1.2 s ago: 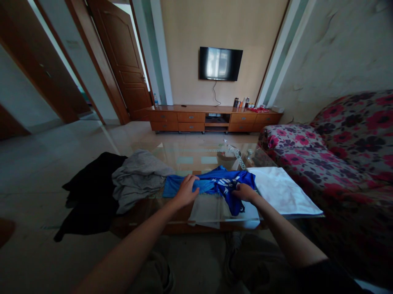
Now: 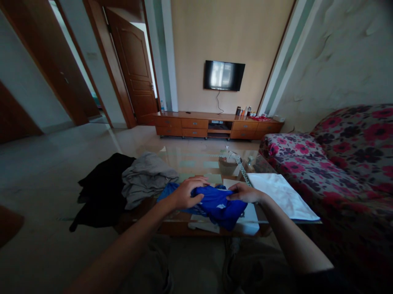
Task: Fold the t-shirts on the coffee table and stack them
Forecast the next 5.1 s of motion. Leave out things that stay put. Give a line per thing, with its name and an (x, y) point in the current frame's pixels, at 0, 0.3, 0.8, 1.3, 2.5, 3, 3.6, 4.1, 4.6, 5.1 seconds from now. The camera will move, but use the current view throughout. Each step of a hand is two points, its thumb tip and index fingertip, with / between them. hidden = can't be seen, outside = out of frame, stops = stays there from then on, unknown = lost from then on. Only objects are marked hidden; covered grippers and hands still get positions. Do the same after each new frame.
blue marathon t-shirt: (215, 203) (204, 201) (191, 210) (191, 240) (199, 219) (196, 229) (195, 201) (193, 203) (203, 211) (208, 190)
left hand: (204, 197)/(209, 190) (187, 189)/(182, 190) (161, 164)/(163, 155) (137, 146)/(129, 143) (121, 160)/(134, 161) (115, 155)/(125, 154) (106, 141)/(117, 139) (25, 116)/(52, 113) (55, 129)/(76, 130) (159, 139)/(160, 141)
right hand: (229, 201)/(229, 201) (231, 185)/(234, 186) (256, 152)/(260, 152) (273, 135)/(270, 139) (264, 130)/(269, 145) (274, 181)/(264, 169) unknown

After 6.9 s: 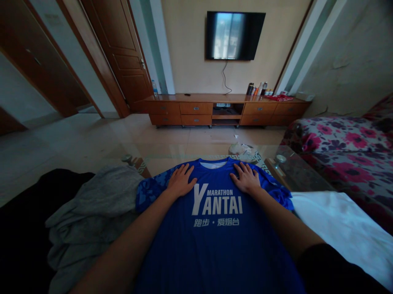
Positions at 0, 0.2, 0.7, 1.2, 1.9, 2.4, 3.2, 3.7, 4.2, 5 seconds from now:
blue marathon t-shirt: (217, 229) (218, 231) (218, 245) (216, 244) (219, 248) (223, 247) (232, 253) (231, 257) stops
left hand: (195, 179)/(194, 167) (193, 177)/(193, 167) (166, 186)/(162, 179) (151, 194)/(137, 195) (156, 183)/(155, 181) (196, 218)/(197, 200) (173, 222)/(175, 202) (165, 223)/(172, 206) (193, 236)/(193, 212) (201, 232)/(202, 210)
right hand: (232, 174)/(236, 165) (233, 173)/(237, 163) (233, 190)/(236, 180) (264, 236)/(263, 217) (253, 248)/(249, 235) (252, 255)/(249, 241) (273, 247)/(278, 225) (273, 255)/(280, 231) (310, 216)/(313, 211) (305, 190)/(309, 187)

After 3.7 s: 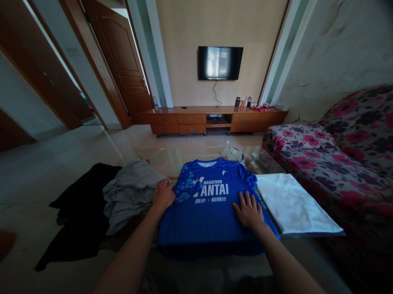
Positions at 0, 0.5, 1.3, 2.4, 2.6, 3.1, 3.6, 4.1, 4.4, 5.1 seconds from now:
left hand: (172, 191)/(175, 182) (189, 196)/(189, 185) (193, 194)/(194, 184) (193, 194)/(193, 184) (193, 194)/(193, 184) (193, 195)/(194, 184) (191, 189)/(189, 179) (189, 180)/(184, 172) (188, 175)/(184, 168) (188, 171)/(186, 163)
right hand: (235, 203)/(241, 194) (256, 181)/(261, 181) (255, 168)/(259, 167) (231, 176)/(231, 173) (247, 186)/(246, 177) (248, 186)/(246, 187) (229, 188)/(228, 178) (225, 181)/(227, 173) (226, 174)/(230, 167) (226, 169)/(230, 164)

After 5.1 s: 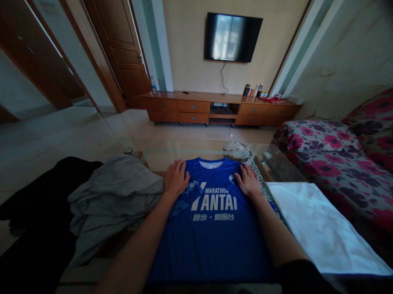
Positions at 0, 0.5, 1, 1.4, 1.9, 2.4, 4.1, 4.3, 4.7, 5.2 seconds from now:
blue marathon t-shirt: (214, 222) (215, 221) (217, 222) (216, 225) (216, 230) (216, 235) (222, 275) outside outside outside
left hand: (189, 174)/(187, 163) (195, 179)/(189, 167) (182, 171)/(185, 164) (188, 202)/(182, 186) (163, 196)/(167, 185) (160, 201)/(164, 189) unknown
right hand: (237, 175)/(242, 166) (241, 179)/(248, 170) (253, 176)/(256, 168) (248, 197)/(255, 184) (264, 199)/(266, 184) (270, 219)/(269, 205) outside outside unknown

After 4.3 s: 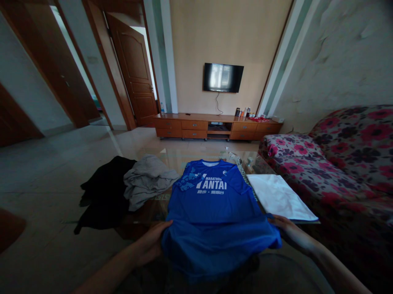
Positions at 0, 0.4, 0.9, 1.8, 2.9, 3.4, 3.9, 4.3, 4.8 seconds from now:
blue marathon t-shirt: (214, 214) (215, 217) (217, 218) (216, 217) (216, 215) (216, 209) (217, 203) (214, 198) (214, 196)
left hand: (175, 221)/(185, 226) (175, 241)/(184, 221) (161, 241)/(163, 220) (145, 263)/(151, 258) (135, 245)/(141, 246) (143, 222)/(142, 228) (162, 194)/(163, 197) (177, 185)/(175, 189) (180, 183)/(176, 181)
right hand: (269, 220)/(262, 223) (284, 237)/(269, 206) (298, 248)/(300, 252) unknown

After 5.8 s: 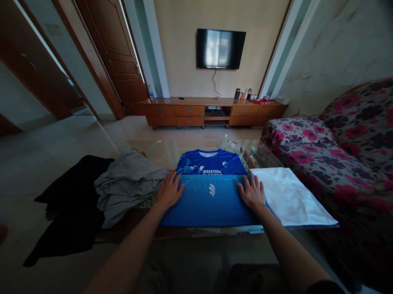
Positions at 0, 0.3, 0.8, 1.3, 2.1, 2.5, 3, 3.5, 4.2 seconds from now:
left hand: (184, 185)/(182, 175) (176, 185)/(174, 174) (168, 182)/(163, 175) (185, 193)/(184, 182) (206, 215)/(207, 199) (206, 221)/(205, 198) (193, 222)/(191, 199) (173, 217)/(173, 200) (175, 209)/(173, 193)
right hand: (239, 185)/(245, 177) (241, 186)/(248, 178) (240, 190)/(248, 181) (238, 190)/(246, 180) (208, 206)/(210, 190) (207, 210)/(209, 193) (227, 210)/(230, 193) (245, 208)/(246, 194) unknown

